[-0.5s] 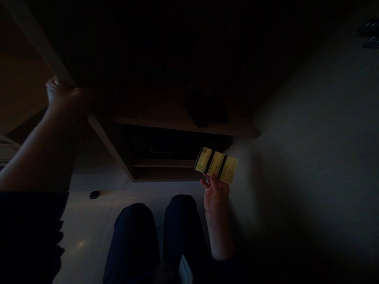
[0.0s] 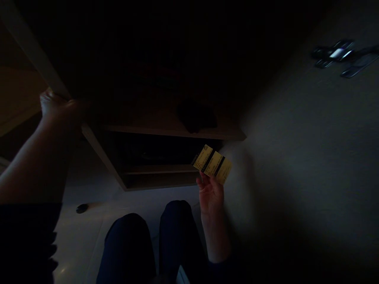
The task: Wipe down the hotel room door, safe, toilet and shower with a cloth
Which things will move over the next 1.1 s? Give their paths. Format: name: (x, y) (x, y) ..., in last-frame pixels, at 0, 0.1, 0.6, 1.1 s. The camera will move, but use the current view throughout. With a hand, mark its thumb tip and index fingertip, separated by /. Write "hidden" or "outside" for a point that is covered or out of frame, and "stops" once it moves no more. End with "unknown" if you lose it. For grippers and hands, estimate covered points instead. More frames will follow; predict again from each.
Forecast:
yellow card with black stripes: (213, 164) (215, 161) (205, 157) (182, 163)
left hand: (89, 91)/(75, 96) (91, 94)/(75, 96) (159, 167)/(153, 156) (165, 163)/(170, 170)
right hand: (211, 176)/(212, 170) (216, 174)/(214, 169) (205, 173)/(203, 168) (204, 177)/(208, 165)

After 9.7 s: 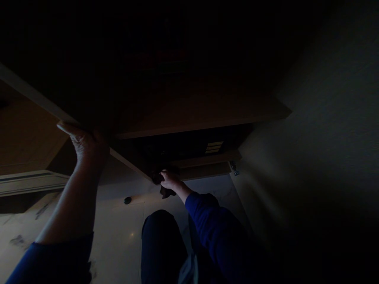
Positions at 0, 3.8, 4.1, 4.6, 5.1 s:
dark brown cloth: (167, 183) (167, 176) (165, 171) (173, 166) (195, 165)
left hand: (107, 134)/(62, 125) (103, 130)/(76, 120) (101, 131)/(80, 120) (103, 131)/(75, 121) unknown
right hand: (163, 183)/(160, 177) (173, 176)/(163, 159) (169, 169)/(160, 159) (177, 167)/(175, 149) (193, 160)/(198, 149)

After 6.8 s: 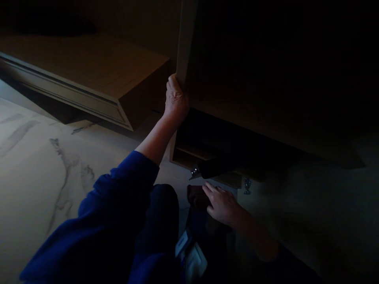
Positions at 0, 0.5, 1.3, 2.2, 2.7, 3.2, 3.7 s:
dark brown cloth: (204, 205) (268, 214) (231, 207) (252, 182) (234, 227) (245, 172) (214, 186)
left hand: (183, 94)/(179, 76) (187, 94)/(180, 73) (183, 98)/(175, 73) (180, 93)/(170, 71) (178, 96)/(171, 73) (181, 97)/(174, 71) (182, 96)/(175, 71)
right hand: (213, 205)/(202, 186) (270, 206)/(266, 189) (231, 214)/(221, 200) (249, 179)/(245, 170) (255, 256)/(232, 218) (241, 163)/(244, 159) (205, 195)/(207, 189)

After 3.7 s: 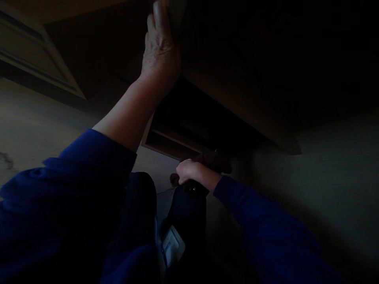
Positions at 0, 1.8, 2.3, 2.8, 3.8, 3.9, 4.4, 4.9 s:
dark brown cloth: (192, 172) (176, 129) (202, 147) (182, 148) (154, 135) (161, 135) (183, 156) (215, 197)
left hand: (168, 53)/(159, 4) (170, 52)/(163, 12) (173, 56)/(159, 7) (169, 54)/(158, 9) (169, 50)/(162, 12) (169, 51)/(162, 11) (169, 54)/(163, 14) (167, 51)/(160, 16)
right hand: (183, 182)/(184, 175) (171, 129)/(170, 123) (196, 142)/(200, 142) (188, 144)/(186, 132) (159, 135)/(154, 132) (163, 135)/(158, 133) (189, 161)/(183, 144) (216, 190)/(214, 180)

